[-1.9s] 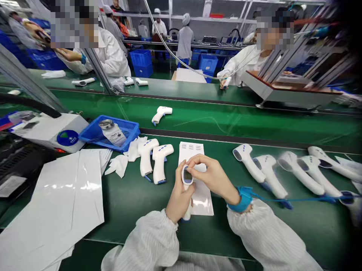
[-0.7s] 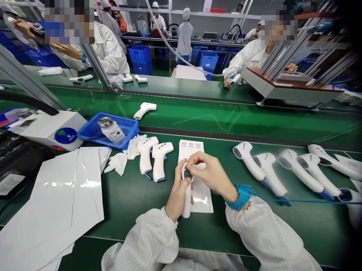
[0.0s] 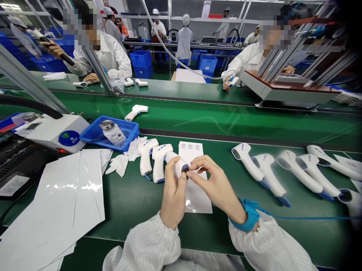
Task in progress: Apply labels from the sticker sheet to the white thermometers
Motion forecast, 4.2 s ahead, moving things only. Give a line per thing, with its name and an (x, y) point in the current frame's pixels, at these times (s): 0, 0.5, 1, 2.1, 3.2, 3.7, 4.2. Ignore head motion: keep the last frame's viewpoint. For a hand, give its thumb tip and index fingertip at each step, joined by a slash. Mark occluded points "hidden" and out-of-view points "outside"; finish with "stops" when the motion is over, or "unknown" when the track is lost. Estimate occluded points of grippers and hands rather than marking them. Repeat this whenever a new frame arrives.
white infrared thermometer: (180, 169) (179, 169) (181, 169) (187, 175) (186, 116) stops
white infrared thermometer: (159, 160) (159, 160) (159, 160) (159, 160) (161, 173) (160, 170) (169, 186)
left hand: (181, 170)/(179, 158) (181, 172)/(176, 158) (182, 172)/(178, 159) (201, 194)/(180, 156) (168, 170)/(144, 152) (164, 174)/(150, 154) (182, 179)/(170, 158)
right hand: (189, 172)/(190, 171) (190, 174)/(189, 172) (191, 179)/(191, 173) (182, 191)/(180, 168) (177, 166)/(176, 150) unknown

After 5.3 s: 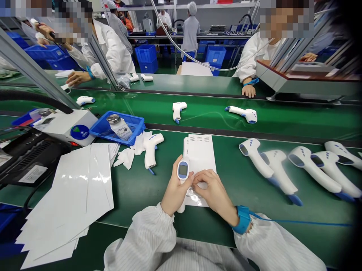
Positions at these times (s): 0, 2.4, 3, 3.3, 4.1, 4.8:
white infrared thermometer: (183, 181) (192, 168) (192, 175) stops
left hand: (194, 173)/(182, 156) (206, 176)/(190, 152) (201, 174)/(188, 153) (201, 174)/(188, 153) (194, 170)/(189, 155) (193, 166)/(191, 157)
right hand: (195, 185)/(194, 188) (197, 172)/(199, 174) (198, 160)/(197, 163) stops

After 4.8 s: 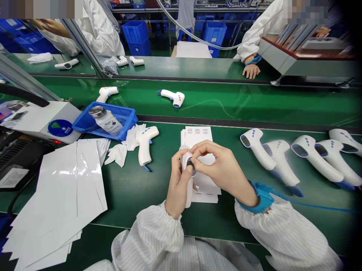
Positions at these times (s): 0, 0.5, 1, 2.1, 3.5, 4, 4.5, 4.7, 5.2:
white infrared thermometer: (188, 175) (178, 161) (137, 169) (186, 167) (187, 191) (183, 187) (182, 182) (184, 184) (186, 188)
white infrared thermometer: (173, 97) (173, 97) (154, 91) (238, 153) stops
left hand: (190, 163)/(187, 152) (176, 154)/(174, 145) (128, 162)/(129, 158) (183, 163)/(179, 150) (189, 176)/(180, 153) (196, 189)/(179, 149) (194, 188)/(177, 146) (196, 191)/(179, 148) (199, 195)/(180, 150)
right hand: (195, 159)/(194, 162) (188, 141)/(189, 143) (153, 93)/(156, 93) (198, 167)/(199, 165) (182, 170)/(180, 159) (188, 175)/(191, 179) (186, 179)/(189, 167) (189, 172)/(192, 164) (191, 173)/(195, 168)

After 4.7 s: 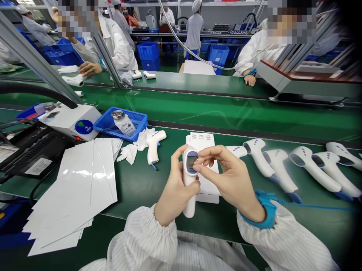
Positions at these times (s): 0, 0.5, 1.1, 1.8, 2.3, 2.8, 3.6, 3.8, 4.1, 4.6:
white infrared thermometer: (190, 178) (192, 180) (192, 181) (189, 181) (186, 176) (182, 167) (173, 160) (174, 161) (175, 162) (170, 159)
left hand: (200, 184)/(186, 147) (203, 186)/(188, 148) (204, 187)/(187, 148) (197, 174)/(187, 150) (197, 172)/(188, 149) (197, 171)/(186, 149) (186, 167)/(183, 151) (182, 163)/(179, 150) (183, 163)/(178, 150) (181, 159)/(176, 149)
right hand: (195, 165)/(198, 157) (197, 166)/(201, 158) (197, 166)/(201, 159) (198, 161)/(203, 146) (198, 161)/(201, 147) (200, 163)/(202, 148) (195, 168)/(196, 152) (196, 164)/(200, 148) (191, 161)/(196, 164) (189, 169)/(190, 171)

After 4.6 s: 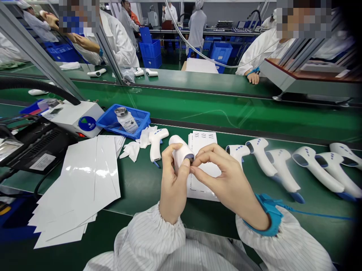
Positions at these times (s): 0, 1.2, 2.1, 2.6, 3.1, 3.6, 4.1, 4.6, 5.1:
white infrared thermometer: (182, 154) (189, 175) (190, 173) (206, 113) (205, 100) stops
white infrared thermometer: (156, 143) (156, 143) (156, 143) (156, 140) (179, 147) (178, 166) (193, 166) (194, 163) (196, 162)
white sticker sheet: (205, 173) (205, 173) (205, 173) (205, 173) (205, 173) (204, 179) (204, 203) stops
left hand: (185, 157)/(180, 146) (190, 166)/(187, 149) (184, 157)/(188, 151) (167, 151)/(152, 136) (179, 161)/(175, 142) (188, 162)/(174, 141) (202, 161)/(189, 144) (202, 159)/(192, 144) (202, 160)/(193, 144)
right hand: (193, 167)/(194, 169) (199, 158)/(195, 153) (209, 151)/(205, 149) (203, 126)/(208, 119) (191, 130)/(184, 130) (195, 186)/(198, 165) (214, 160)/(212, 157) (214, 152)/(211, 153) (213, 151)/(209, 153)

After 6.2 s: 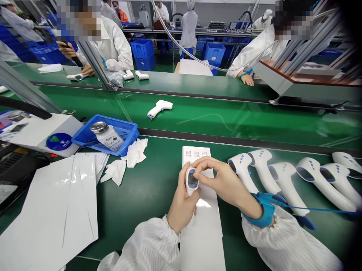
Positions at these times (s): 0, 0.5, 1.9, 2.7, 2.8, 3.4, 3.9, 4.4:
white infrared thermometer: (192, 187) (192, 187) hidden (192, 192) (192, 191) (185, 169) (185, 183) (185, 183)
right hand: (196, 174)/(197, 177) (196, 171)/(196, 174) (196, 170)/(196, 173) (196, 170)/(196, 173) (195, 170)/(195, 173) (195, 172)/(200, 179) (196, 171)/(202, 162) (202, 161)/(199, 160)

